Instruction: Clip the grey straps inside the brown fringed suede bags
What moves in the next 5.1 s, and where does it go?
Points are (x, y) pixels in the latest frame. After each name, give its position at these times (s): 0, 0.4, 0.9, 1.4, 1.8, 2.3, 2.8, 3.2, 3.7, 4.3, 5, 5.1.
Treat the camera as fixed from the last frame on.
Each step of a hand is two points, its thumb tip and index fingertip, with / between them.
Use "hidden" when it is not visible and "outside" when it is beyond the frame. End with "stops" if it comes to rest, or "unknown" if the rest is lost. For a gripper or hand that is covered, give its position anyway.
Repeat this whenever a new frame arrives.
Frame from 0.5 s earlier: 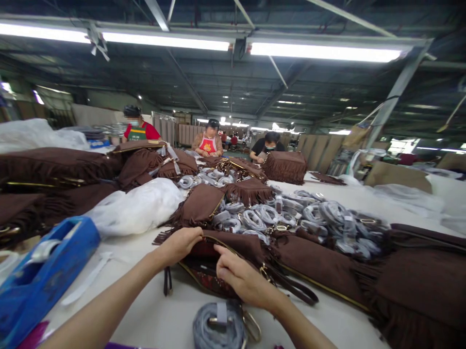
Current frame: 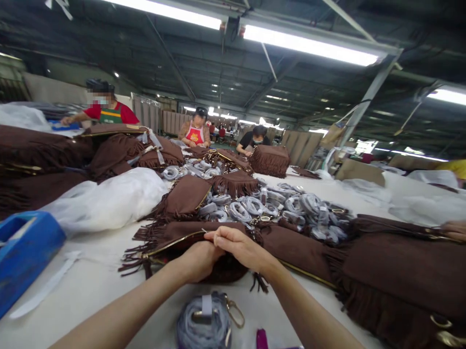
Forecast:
brown fringed suede bag: (197, 247) (197, 242) (205, 241) (206, 239) (207, 236) (209, 238) (206, 238) (206, 239) (206, 238) (207, 239) (204, 238) (204, 236)
coiled grey strap: (205, 323) (205, 323) (205, 323) (205, 323) (205, 323) (205, 323) (205, 323) (205, 323) (205, 323) (205, 323) (203, 311) (205, 298)
thin clear plastic tie: hidden (231, 225) (234, 235) (235, 232) (235, 224) (235, 224) (239, 248) (239, 247) hidden hidden hidden hidden
left hand: (219, 260)/(230, 261) (226, 256)/(236, 257) (230, 257)/(232, 258) (225, 254)/(241, 244) (222, 257)/(238, 237) (229, 255)/(238, 235) (233, 247)/(235, 244) (234, 248)/(238, 248) (232, 247)/(234, 252) (237, 284)/(232, 285) (223, 291)/(223, 297) (228, 269)/(226, 275)
right hand: (213, 239)/(219, 249) (235, 233)/(234, 241) (243, 240)/(240, 246) (244, 237)/(242, 243) (245, 229)/(239, 234) (244, 230)/(238, 234) (249, 247)/(246, 249) (249, 250)/(245, 250) unknown

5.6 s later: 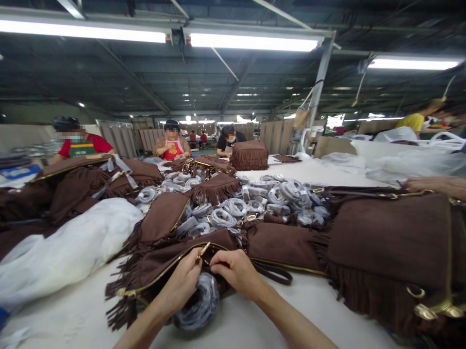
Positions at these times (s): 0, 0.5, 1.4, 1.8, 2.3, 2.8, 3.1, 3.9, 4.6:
coiled grey strap: (198, 302) (205, 305) (207, 306) (206, 306) (206, 307) stops
left hand: (204, 262)/(214, 255) (207, 263)/(213, 251) (206, 253)/(206, 263) (211, 256)/(208, 264) (213, 258)/(209, 268) (212, 258)/(208, 269) (212, 261)/(208, 272) (212, 260)/(208, 272) (209, 263)/(208, 273)
right hand: (215, 266)/(208, 271) (216, 267)/(209, 270) (216, 254)/(219, 256) (221, 249)/(221, 251) (215, 258)/(213, 258) (217, 257)/(214, 260) (215, 257)/(215, 263) (213, 258)/(214, 266) (215, 261)/(214, 269)

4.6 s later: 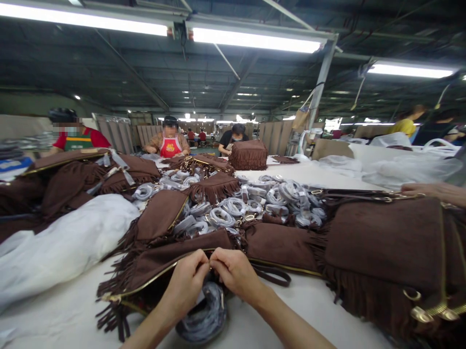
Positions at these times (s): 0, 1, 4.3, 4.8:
brown fringed suede bag: (169, 266) (180, 268) hidden (259, 247)
brown fringed suede bag: (162, 215) (162, 215) (160, 219) (139, 256)
left hand: (207, 263)/(206, 274) (160, 276)/(173, 280) (161, 245)/(166, 227) (121, 246)/(121, 255)
right hand: (213, 260)/(212, 269) (167, 301)/(158, 289) unknown

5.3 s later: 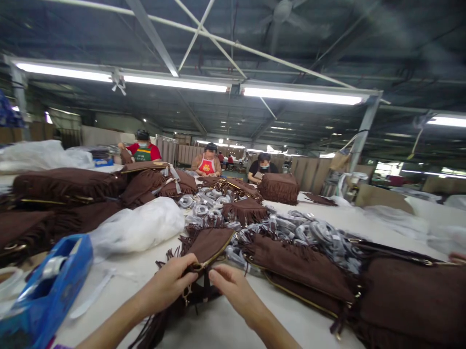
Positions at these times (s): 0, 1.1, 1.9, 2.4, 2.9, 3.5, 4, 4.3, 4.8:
brown fringed suede bag: (195, 264) (169, 266) (202, 293) (188, 284) (175, 275) (167, 288) stops
thin clear plastic tie: hidden hidden hidden hidden hidden hidden (194, 252) (198, 278) (213, 284)
left hand: (196, 275)/(196, 280) (155, 255)/(171, 251) (159, 290)/(183, 278) (131, 283)/(149, 274) (121, 270)/(124, 275) (119, 272)/(122, 277) (158, 266)/(163, 267) (205, 294)/(203, 317) (200, 336)/outside
right hand: (208, 271)/(205, 281) (197, 266)/(193, 273) (220, 279)/(222, 292) unknown

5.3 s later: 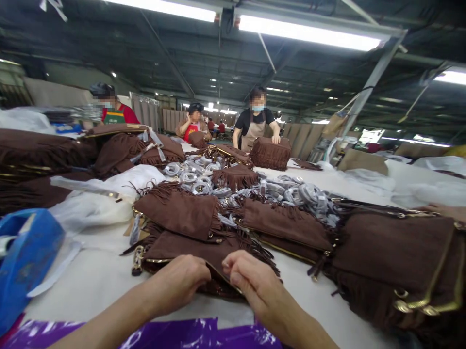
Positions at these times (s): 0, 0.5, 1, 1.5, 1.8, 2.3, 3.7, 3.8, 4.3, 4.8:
brown fringed suede bag: (204, 258) (205, 252) (203, 256) (200, 253) (196, 252) (198, 252) (195, 252) (195, 251) (198, 251) (194, 253)
thin clear plastic tie: (214, 255) (230, 258) (221, 267) (198, 235) (196, 232) hidden hidden hidden hidden hidden
left hand: (199, 278)/(211, 291) (198, 281)/(213, 284) (173, 263)/(196, 252) (166, 250)/(182, 235) (178, 238)/(183, 236) (174, 233)/(179, 232) (165, 239)/(172, 227) (165, 239)/(171, 227) (161, 241)/(173, 223) (161, 242)/(174, 224)
right hand: (233, 276)/(231, 294) (239, 267)/(239, 289) (230, 275)/(230, 296) (203, 241)/(203, 253) (202, 240)/(203, 251) (192, 240)/(193, 252) (174, 251)/(172, 247) (174, 250)/(172, 247) (175, 249)/(173, 256) (178, 249)/(173, 256)

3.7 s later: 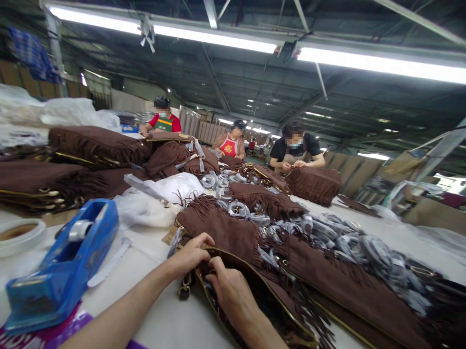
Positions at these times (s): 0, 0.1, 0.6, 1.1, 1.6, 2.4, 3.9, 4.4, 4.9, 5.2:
brown fringed suede bag: (248, 296) (247, 293) (251, 295) (248, 296) (247, 296) (248, 297) hidden (237, 277) (240, 269) (243, 276)
coiled grey strap: hidden hidden hidden hidden hidden hidden (241, 195) (194, 243) (190, 246) (162, 275)
left hand: (207, 261)/(213, 248) (206, 260)/(212, 248) (204, 263)/(214, 244) (203, 264)/(215, 244) (201, 268)/(211, 255) (205, 268)/(216, 269) (248, 197)/(247, 186) (192, 234)/(200, 237) (214, 218)/(212, 225) (202, 235)/(193, 250)
right hand: (212, 277)/(210, 271) (212, 276)/(210, 271) (212, 275)/(210, 282) (216, 277)/(210, 283) (217, 277)/(211, 279) (216, 276)/(216, 277) unknown

